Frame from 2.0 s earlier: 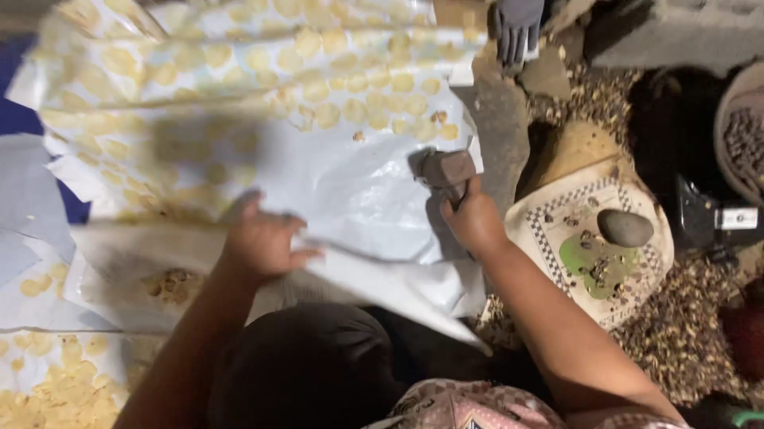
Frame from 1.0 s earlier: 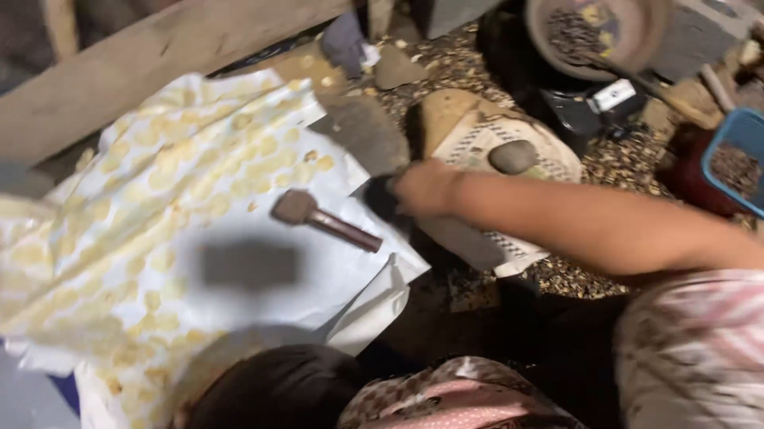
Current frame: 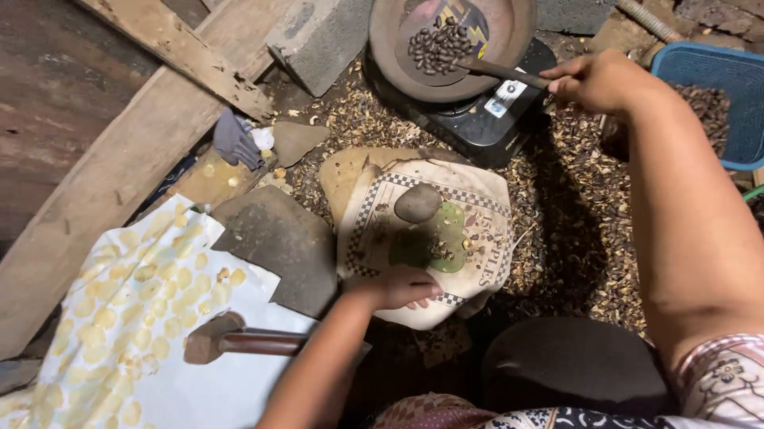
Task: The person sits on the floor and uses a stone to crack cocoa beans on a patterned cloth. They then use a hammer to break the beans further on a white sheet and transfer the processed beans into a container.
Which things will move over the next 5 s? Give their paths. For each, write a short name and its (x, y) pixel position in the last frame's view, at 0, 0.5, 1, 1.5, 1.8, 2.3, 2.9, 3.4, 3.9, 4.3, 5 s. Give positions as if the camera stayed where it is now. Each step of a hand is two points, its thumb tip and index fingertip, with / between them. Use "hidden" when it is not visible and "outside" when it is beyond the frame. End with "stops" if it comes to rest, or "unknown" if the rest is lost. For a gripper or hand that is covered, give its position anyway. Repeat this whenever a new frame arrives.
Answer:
round grey stone: (417, 203) (417, 203) (417, 203) (417, 203) (417, 203) (434, 228) (433, 251) (407, 252) (413, 250) (396, 263) (413, 257)
wooden-handled spatula: (525, 77) (477, 179) stops
left hand: (429, 291)/(433, 292) (409, 265)/(418, 256) (388, 240)/(398, 226) (347, 249)/(355, 260) (396, 268)/(401, 260) (404, 269)/(398, 265) (395, 265)/(392, 254) (398, 267)/(385, 251) (393, 264)/(386, 260) (396, 276)/(379, 258) (400, 263)/(395, 257)
right hand: (555, 91)/(549, 84) (438, 72)/(457, 46) (470, 54)/(469, 55) (409, 262)/(378, 246) (453, 252)/(451, 242) (425, 240)/(426, 212) (432, 262)/(434, 234) (412, 264)/(409, 237) (418, 260)/(418, 236) (404, 274)/(394, 251) (418, 269)/(411, 248)

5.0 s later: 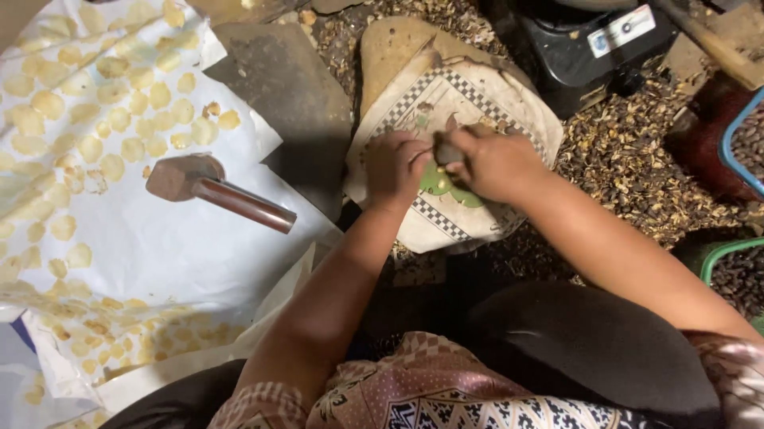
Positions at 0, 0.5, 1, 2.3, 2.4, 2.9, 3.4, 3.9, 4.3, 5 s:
round grey stone: (450, 149) (457, 138) (447, 152) (426, 159) (438, 143) (441, 149) (432, 134) (424, 135) (421, 156) (438, 138)
left hand: (426, 153)/(424, 144) (412, 155)/(415, 143) (425, 155)/(420, 147) (408, 160)/(407, 134) (406, 154)/(409, 138) (420, 154)/(413, 143) (397, 155)/(401, 140) (396, 154)/(394, 145) (400, 154)/(400, 145) (402, 153)/(401, 133)
right hand: (451, 164)/(449, 138) (457, 151)/(465, 121) (450, 167)/(453, 140) (430, 173)/(426, 143) (437, 161)/(438, 131) (443, 166)/(446, 138) (430, 149)/(436, 119) (426, 157)/(430, 127) (427, 168)/(426, 144) (436, 152)/(440, 122)

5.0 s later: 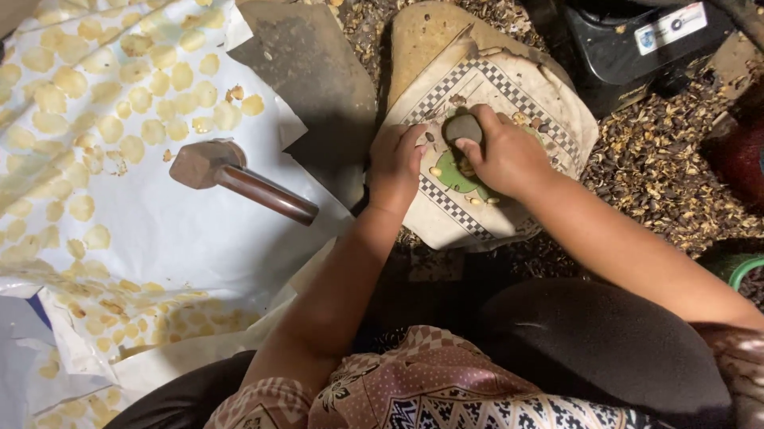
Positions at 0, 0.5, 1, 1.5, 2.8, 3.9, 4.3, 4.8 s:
round grey stone: (463, 130) (454, 131) (449, 134) (517, 106) stops
handful of pale shelled beans: hidden hidden hidden (467, 171) hidden hidden (443, 202) (408, 187)
left hand: (426, 144)/(427, 123) (434, 147)/(427, 126) (456, 191)/(418, 137) (440, 203)/(421, 166) (419, 140)/(423, 138) (439, 186)/(436, 179) (437, 174)/(456, 172) (373, 160)/(414, 147)
right hand: (462, 145)/(468, 114) (457, 151)/(461, 116) (454, 161)/(457, 126) (507, 162)/(510, 151) (476, 171)/(473, 166) (467, 187)/(464, 179) (485, 157)/(483, 149) (461, 161)/(461, 148)

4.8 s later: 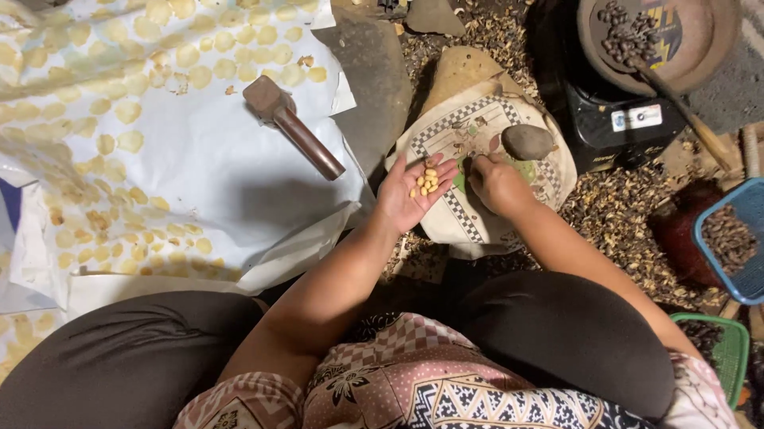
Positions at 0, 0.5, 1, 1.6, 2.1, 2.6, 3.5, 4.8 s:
metal hammer: (289, 123) (289, 123) (289, 123) (289, 141) (285, 101) (299, 106) (245, 81) (210, 89)
handful of pale shelled beans: (426, 181) (451, 185) (378, 124) hidden hidden hidden hidden hidden
left hand: (401, 150)/(439, 152) (449, 157)/(468, 158) (397, 105)/(423, 97) (256, 139)/(251, 132) (287, 117)/(289, 108) (279, 121)/(268, 105) (269, 119)/(264, 119) (251, 132)/(242, 127)
right hand: (471, 178)/(473, 168) (474, 172)/(468, 168) (522, 171)/(513, 146) (306, 155)/(333, 144) (311, 126)/(337, 119) (317, 119)/(344, 107) (274, 101)/(300, 94) (251, 108)/(259, 112)

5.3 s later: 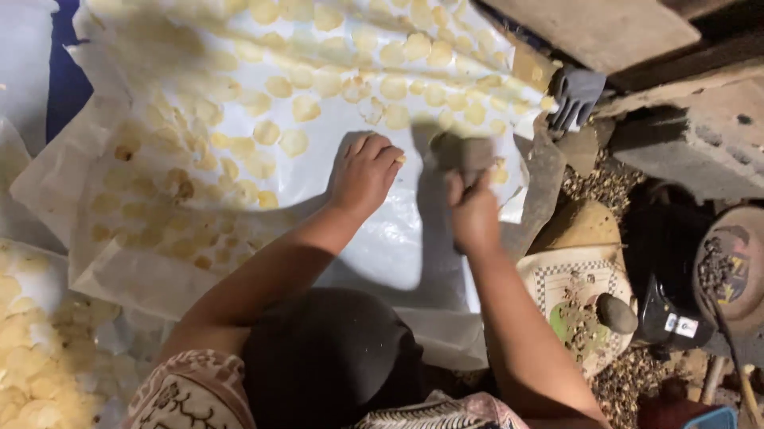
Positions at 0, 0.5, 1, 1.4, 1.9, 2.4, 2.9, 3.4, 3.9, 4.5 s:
metal hammer: (467, 164) (533, 138) (475, 129) (458, 136) (516, 94) (417, 146) (508, 154) (431, 152) (383, 144) (385, 148)
left hand: (402, 160)/(401, 152) (404, 149)/(393, 147) (390, 141)/(373, 136) (361, 153)/(362, 139) (380, 139)/(379, 139) (367, 152)/(357, 144) (389, 160)/(379, 155) (359, 156)/(363, 140) (345, 153)/(342, 134) (338, 160)/(344, 147)
right hand: (460, 170)/(478, 174) (487, 155)/(473, 178) (456, 144)/(475, 154) (444, 151)/(464, 158) (485, 119)/(482, 147) (410, 161)/(435, 162) (473, 178)/(457, 195) (429, 169)/(443, 180) (387, 173)/(410, 167) (386, 170)/(410, 167)

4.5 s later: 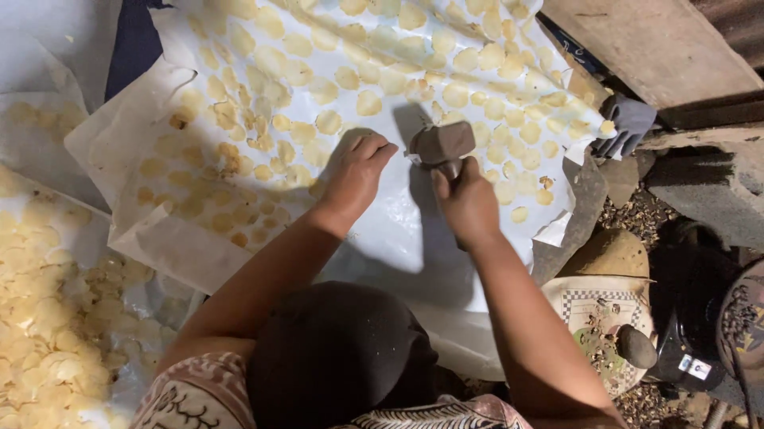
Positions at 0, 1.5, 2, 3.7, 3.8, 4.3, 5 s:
metal hammer: (445, 153) (426, 139) (436, 137) (610, 229) stops
round grey stone: (636, 346) (636, 346) (636, 346) (636, 346) (636, 346) (636, 346) outside
checker-bordered cloth with green apple print: (600, 331) (600, 331) (600, 331) (600, 331) (600, 331) (600, 331) (666, 423)
wooden-handled spatula: hidden hidden hidden (739, 417) (733, 414) outside outside
left hand: (388, 155)/(397, 144) (373, 136)/(383, 108) (392, 141)/(401, 124) unknown
right hand: (436, 174)/(459, 175) (420, 162)/(442, 163) (428, 170)/(450, 170) (674, 390)/(668, 385) (670, 385)/(663, 379) (646, 374)/(651, 362) outside/(760, 428)

